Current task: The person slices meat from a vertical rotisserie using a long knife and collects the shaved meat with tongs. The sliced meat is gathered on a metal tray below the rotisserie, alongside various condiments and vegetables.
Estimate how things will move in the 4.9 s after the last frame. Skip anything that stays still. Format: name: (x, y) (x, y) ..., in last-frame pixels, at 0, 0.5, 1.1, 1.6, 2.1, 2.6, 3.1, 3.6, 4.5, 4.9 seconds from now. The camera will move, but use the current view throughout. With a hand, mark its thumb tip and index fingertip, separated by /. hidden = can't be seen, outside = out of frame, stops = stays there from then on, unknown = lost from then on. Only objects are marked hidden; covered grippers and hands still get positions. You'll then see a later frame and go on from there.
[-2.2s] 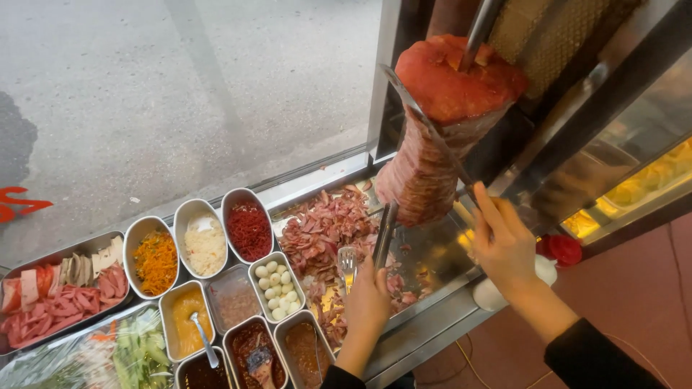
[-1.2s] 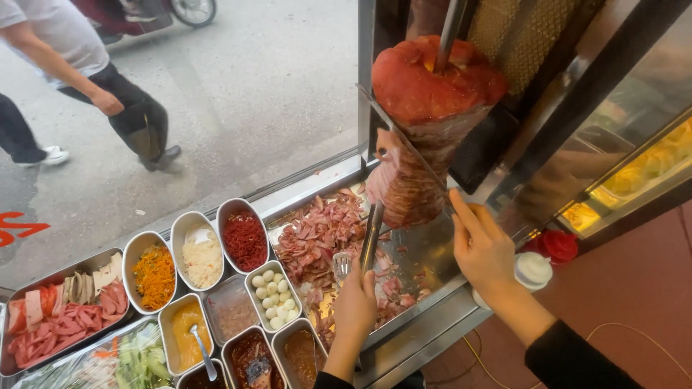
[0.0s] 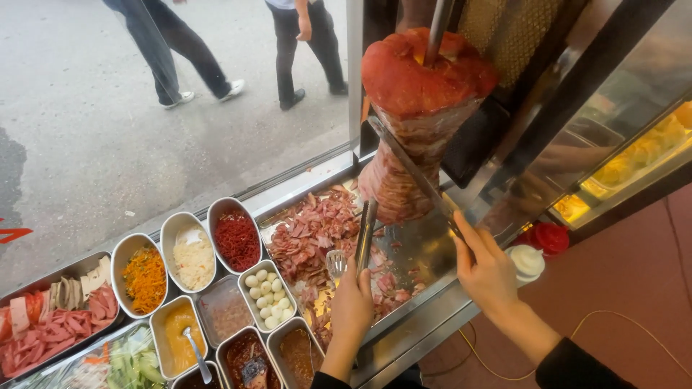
long carving knife: (417, 176) (413, 180) (401, 178) (397, 183) (391, 184) (390, 200) (392, 221) (392, 225) (400, 233) (387, 253)
metal tongs: (364, 240) (364, 238) (363, 239) (356, 258) (364, 269) (363, 256) (363, 254) (361, 251) (366, 253) (344, 270)
left hand: (364, 270)/(353, 255) (365, 271)/(354, 256) (365, 271)/(352, 257) (361, 275)/(349, 266) (365, 282)/(376, 279) (367, 281)/(376, 288) (365, 282)/(375, 283) (363, 279)/(371, 292) (367, 284)/(374, 273) (349, 300)/(338, 285)
right hand: (460, 241)/(458, 213) (449, 244)/(450, 214) (431, 239)/(432, 207) (424, 243)/(426, 212) (419, 244)/(420, 212) (416, 257)/(417, 225) (422, 276)/(420, 244) (421, 284)/(421, 252) (430, 291)/(428, 260) (424, 305)/(417, 276)

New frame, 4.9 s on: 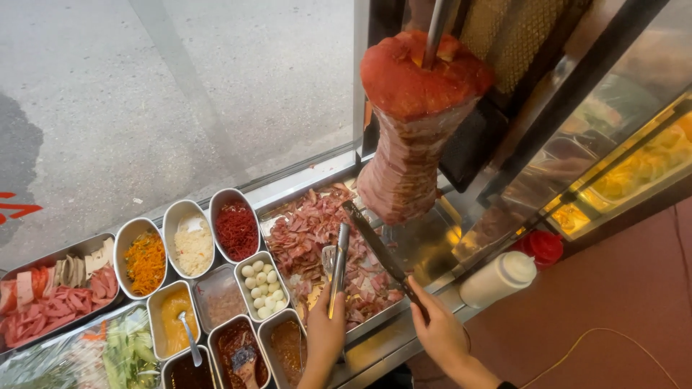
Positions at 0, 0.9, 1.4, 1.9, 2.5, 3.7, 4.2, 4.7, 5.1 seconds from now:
long carving knife: (382, 253) (412, 237) (412, 231) (410, 232) (431, 168) (409, 138) (405, 151) (413, 163) (414, 176)
metal tongs: (338, 266) (347, 172) (334, 226) (373, 253) (362, 233) stops
left hand: (340, 295)/(331, 281) (339, 211)/(334, 183) (327, 256)/(327, 243) (374, 283)/(361, 262) (361, 264)/(349, 245) (358, 262)/(341, 239) (359, 263)/(344, 243) stops
right hand: (414, 306)/(409, 277) (435, 309)/(446, 279) (432, 303)/(445, 273) (428, 306)/(443, 277) (464, 244)/(472, 219) (441, 206)/(445, 186) (436, 214)/(437, 194) (446, 223)/(447, 203) (443, 239)/(446, 213)

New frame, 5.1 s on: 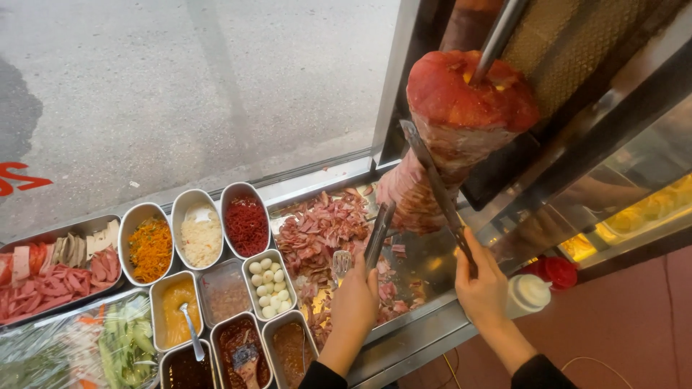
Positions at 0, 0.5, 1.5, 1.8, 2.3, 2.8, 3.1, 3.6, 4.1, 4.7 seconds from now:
long carving knife: (438, 189) (437, 203) (435, 233) (427, 211) (424, 220) (423, 235) (417, 220) (412, 220) (407, 228) (416, 261)
metal tongs: (377, 238) (376, 239) (375, 238) (366, 253) (376, 263) (377, 263) (377, 262) (369, 255) (372, 256) (371, 263)
left hand: (374, 269)/(359, 250) (375, 270)/(360, 251) (373, 268)/(360, 247) (368, 287)/(359, 275) (377, 287)/(386, 299) (377, 289)/(383, 300) (377, 290)/(384, 299) (371, 286)/(375, 277) (373, 286)/(372, 270) (371, 287)/(369, 270)
right hand: (461, 255)/(468, 230) (459, 269)/(466, 243) (453, 297)/(462, 267) (442, 274)/(450, 244) (440, 281)/(448, 252) (439, 297)/(448, 265) (437, 278)/(443, 249) (433, 279)/(439, 250) (426, 284)/(432, 256) (440, 315)/(440, 287)

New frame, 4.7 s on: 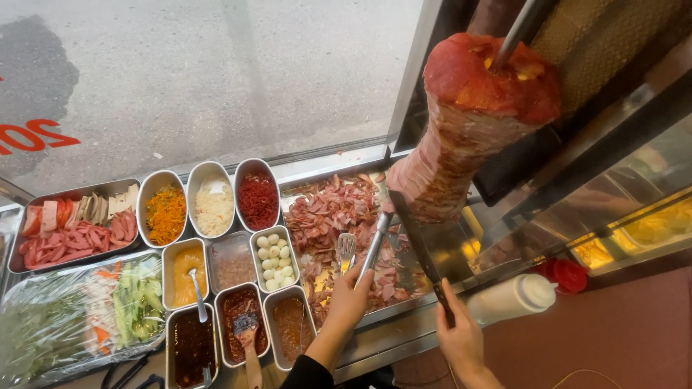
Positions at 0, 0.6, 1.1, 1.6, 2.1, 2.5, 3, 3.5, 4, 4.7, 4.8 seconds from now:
long carving knife: (419, 251) (423, 254) (413, 270) (441, 249) (487, 173) (455, 87) (446, 83) (446, 100) (444, 94) (444, 125) (448, 151)
metal tongs: (373, 247) (375, 251) (352, 259) (390, 241) (382, 222) stops
left hand: (370, 271)/(371, 255) (370, 277)/(375, 263) (348, 286)/(333, 269) (384, 275)/(372, 257) (379, 253)/(364, 232) (376, 253)/(360, 229) (374, 253)/(361, 229) (375, 254)/(362, 233) stops
right hand: (437, 307)/(441, 279) (446, 313)/(447, 282) (437, 332)/(442, 305) (451, 321)/(467, 299) (498, 253)/(520, 230) (467, 174)/(481, 145) (460, 172)/(472, 143) (460, 181)/(470, 154) (458, 180)/(466, 151) (462, 197)/(469, 172) (463, 222)/(471, 197)

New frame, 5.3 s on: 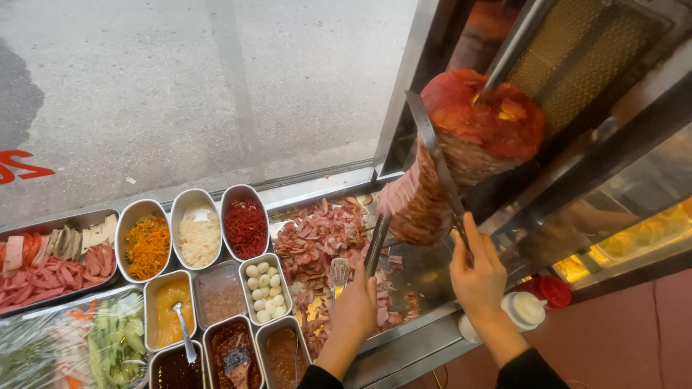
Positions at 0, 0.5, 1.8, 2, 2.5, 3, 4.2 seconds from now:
long carving knife: (441, 171) (448, 133) (434, 175) (439, 193) (435, 209) (431, 219) (411, 243)
metal tongs: (375, 247) (378, 249) (376, 248) (376, 250) (375, 246) (374, 247) (371, 265)
left hand: (373, 279)/(357, 257) (375, 283)/(363, 263) (373, 283)/(360, 263) (374, 282)/(361, 263) (373, 280)/(359, 261) (371, 278)/(361, 260) (370, 287)/(376, 279)
right hand: (459, 238)/(469, 218) (462, 213)/(475, 189) (456, 246)/(460, 219) (461, 261)/(467, 235) (456, 271)/(460, 244) (453, 289)/(459, 259) (425, 299)/(432, 268)

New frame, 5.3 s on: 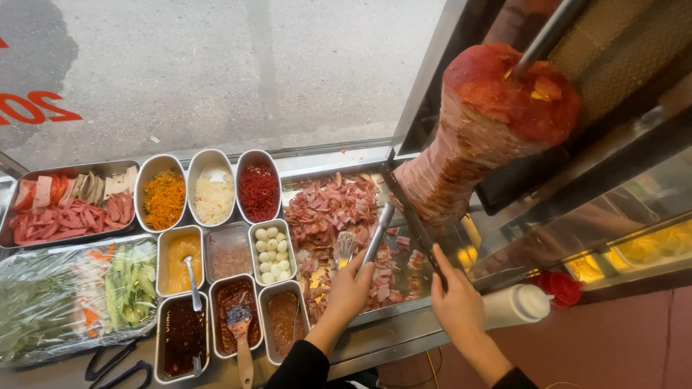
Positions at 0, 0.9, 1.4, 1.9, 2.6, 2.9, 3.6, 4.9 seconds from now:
long carving knife: (413, 221) (408, 255) (490, 205) (508, 117) (484, 98) (485, 141) (473, 115) (469, 143)
metal tongs: (376, 239) (351, 252) (396, 234) (389, 226) (390, 228) (391, 230) stops
left hand: (369, 265)/(372, 247) (343, 280)/(330, 250) (395, 267)/(380, 249) (386, 260)/(373, 238) (387, 264)/(374, 240) stops
right hand: (437, 278)/(436, 244) (433, 315)/(432, 280) (492, 289)/(519, 267) (496, 209)/(526, 183) (482, 186)/(503, 162) (484, 220)/(503, 199) (477, 194)/(493, 171) (477, 218)/(489, 195)

